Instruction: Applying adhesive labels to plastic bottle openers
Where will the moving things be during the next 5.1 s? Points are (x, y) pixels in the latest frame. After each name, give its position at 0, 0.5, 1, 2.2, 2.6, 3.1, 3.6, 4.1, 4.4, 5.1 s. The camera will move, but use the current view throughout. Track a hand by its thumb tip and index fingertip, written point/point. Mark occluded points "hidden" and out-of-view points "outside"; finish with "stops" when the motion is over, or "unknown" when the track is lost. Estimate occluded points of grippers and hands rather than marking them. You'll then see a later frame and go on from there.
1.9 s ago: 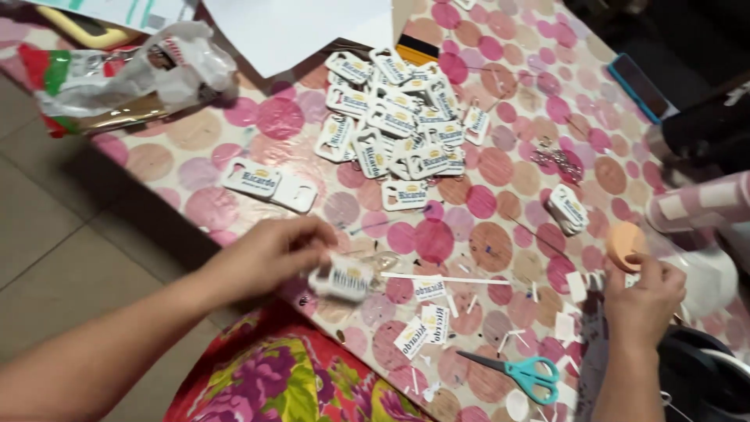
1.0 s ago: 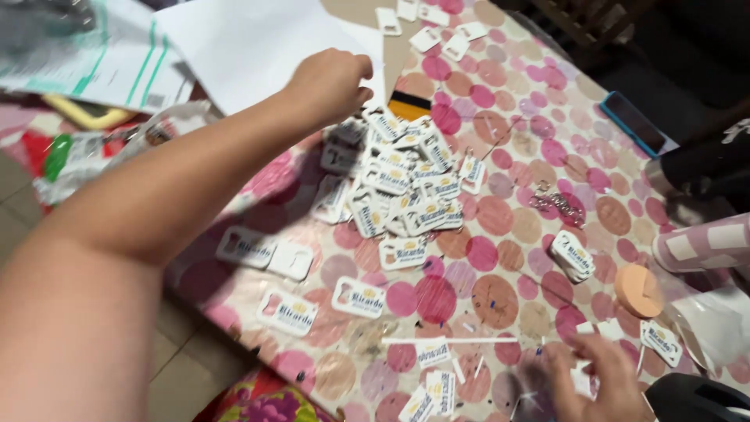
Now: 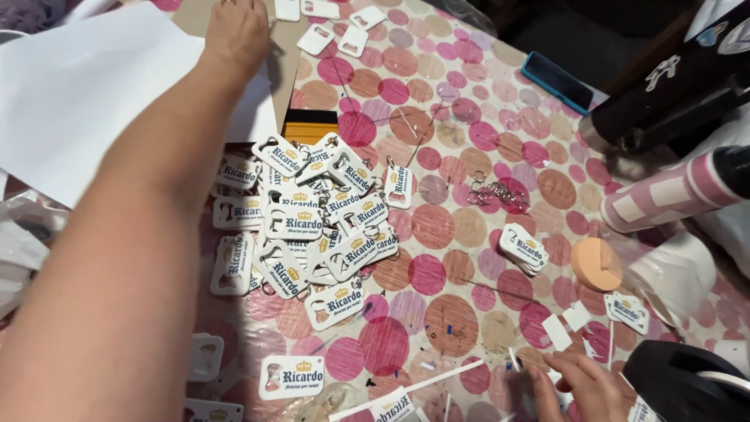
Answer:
white Ricardo bottle opener: (351, 182) (423, 275) outside outside outside (252, 404) (73, 338) (147, 286) stops
white Ricardo bottle opener: (315, 39) (315, 39) (315, 39) (315, 39) (315, 39) (315, 39) (315, 39) (315, 39) (315, 39) (329, 18)
small white transfer paper: hidden hidden hidden outside (492, 406) (574, 352) (552, 284) (556, 334) stops
left hand: (269, 21)/(258, 15) (392, 280)/(412, 251) outside outside outside outside/(210, 421) (30, 358)/(41, 358) (126, 265)/(153, 251) (306, 90)/(299, 61) (328, 29)/(327, 23)
right hand: (537, 365)/(549, 353) (515, 397)/(527, 385) outside outside (523, 412)/(501, 402) (591, 365)/(586, 341) (558, 284)/(575, 296) (566, 336)/(578, 327) (555, 354)/(567, 352) (560, 356)/(577, 350)

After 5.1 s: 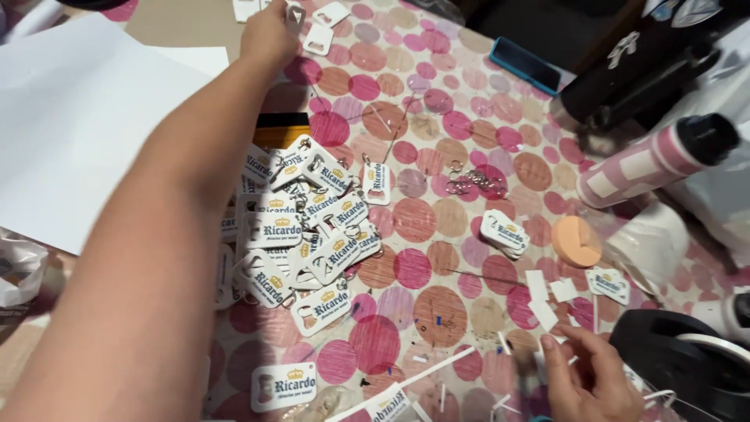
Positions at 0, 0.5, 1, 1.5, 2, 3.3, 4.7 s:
white Ricardo bottle opener: (293, 16) (442, 317) (474, 412) outside outside (460, 384) (463, 412)
small white transfer paper: hidden hidden hidden hidden hidden (464, 405) outside
left hand: (293, 28)/(291, 22) (424, 305)/(421, 294) (445, 410)/(442, 399) outside outside (441, 378)/(426, 371) outside
right hand: (549, 335)/(565, 328) (454, 397)/(476, 337) (478, 407)/(490, 405) (472, 409)/outside (475, 411)/outside outside/(462, 419) (504, 392)/(503, 380)

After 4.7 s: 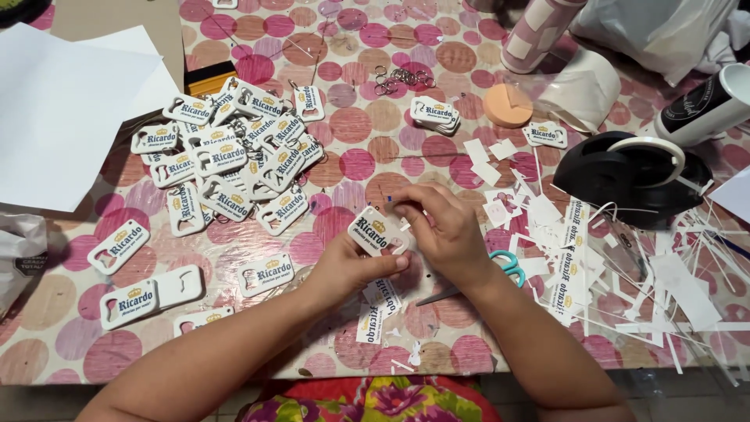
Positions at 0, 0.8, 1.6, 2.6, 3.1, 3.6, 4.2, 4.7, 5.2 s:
white Ricardo bottle opener: (373, 232) (370, 233) (423, 259) (396, 239) (391, 172) stops
white Ricardo bottle opener: hidden hidden hidden hidden outside outside (255, 24) (312, 66) (387, 211)
left hand: (409, 264)/(398, 254) (401, 262)/(384, 254) (375, 231)/(387, 225) (389, 264)/(385, 234) (328, 345)/(329, 325) (229, 47)/(222, 37) (212, 24)/(218, 22) (295, 75)/(291, 79) (371, 218)/(376, 202)
right hand: (399, 205)/(393, 195) (465, 191)/(469, 172) (414, 238)/(409, 238) (403, 232)/(397, 220) (380, 158)/(378, 160) (404, 215)/(394, 209) (409, 212)/(404, 209) (413, 186)/(410, 169) (403, 204)/(403, 192)

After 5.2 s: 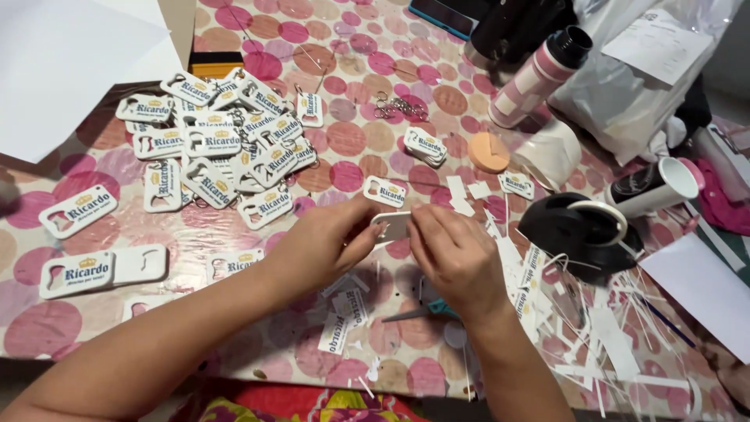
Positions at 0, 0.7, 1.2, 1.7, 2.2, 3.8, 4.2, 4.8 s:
white Ricardo bottle opener: (393, 226) (382, 241) (388, 237) (378, 270) (384, 279) hidden hidden (140, 316)
white Ricardo bottle opener: hidden hidden hidden hidden hidden outside outside (210, 5)
small white transfer paper: hidden hidden hidden (412, 250) (416, 250) (459, 228) stops
left hand: (376, 231)/(382, 216) (370, 241)/(367, 234) (359, 242)/(366, 238) (361, 262)/(358, 268) (369, 267)/(366, 272) outside outside (187, 12)/(201, 25)
right hand: (408, 223)/(411, 212) (397, 242)/(397, 230) (409, 234)/(410, 231) (442, 239)/(438, 239) (443, 236)/(438, 238) (516, 238)/(512, 232) (508, 238)/(517, 213) (505, 228)/(508, 219)

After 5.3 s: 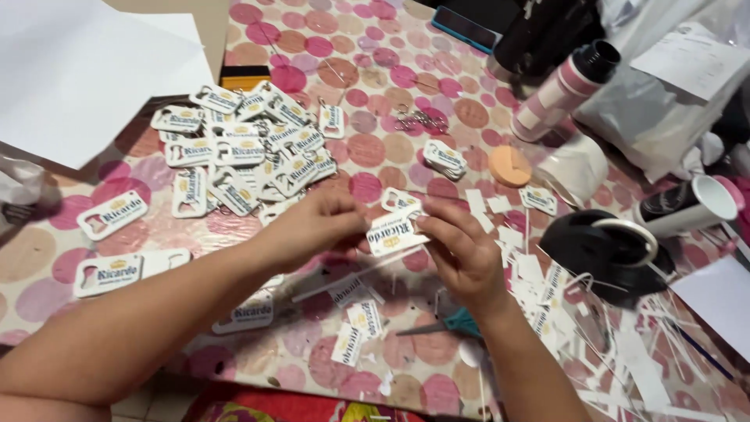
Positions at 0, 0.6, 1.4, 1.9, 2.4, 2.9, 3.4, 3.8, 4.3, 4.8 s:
white Ricardo bottle opener: (396, 231) (415, 241) (415, 231) (412, 238) (410, 229) (408, 232) (407, 230) (406, 231) (410, 227) (381, 236)
left hand: (368, 224)/(373, 228) (430, 272)/(443, 223) (422, 271)/(431, 242) (409, 244)/(413, 238) (412, 248)/(411, 241) (412, 249)/(409, 250) (405, 251)/(403, 255) (407, 252)/(405, 257) (404, 233)/(403, 237) (399, 251)/(408, 258)
right hand: (421, 239)/(419, 219) (444, 241)/(437, 223) (439, 242)/(441, 227) (422, 254)/(414, 228) (430, 247)/(462, 232) (426, 246)/(440, 256) (423, 248)/(428, 259) (427, 251)/(427, 260) (428, 255)/(431, 265) (450, 264)/(432, 254)

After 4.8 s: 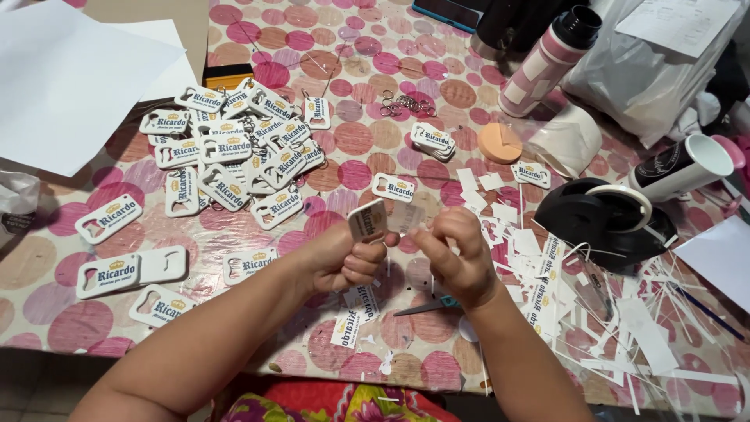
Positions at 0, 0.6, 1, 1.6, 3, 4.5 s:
white Ricardo bottle opener: (369, 223) (385, 239) (379, 281) (401, 161) (395, 159) (395, 159)
small white transfer paper: (405, 217) (413, 217) (510, 189) hidden hidden hidden
left hand: (383, 233)/(392, 239) (398, 256)/(405, 262) (403, 282)/(399, 305) (394, 143)/(388, 145) unknown
right hand: (429, 240)/(411, 231) (450, 216)/(431, 219) (529, 188)/(516, 183) (501, 236)/(508, 202) (526, 242)/(543, 230) (417, 219)/(432, 232)

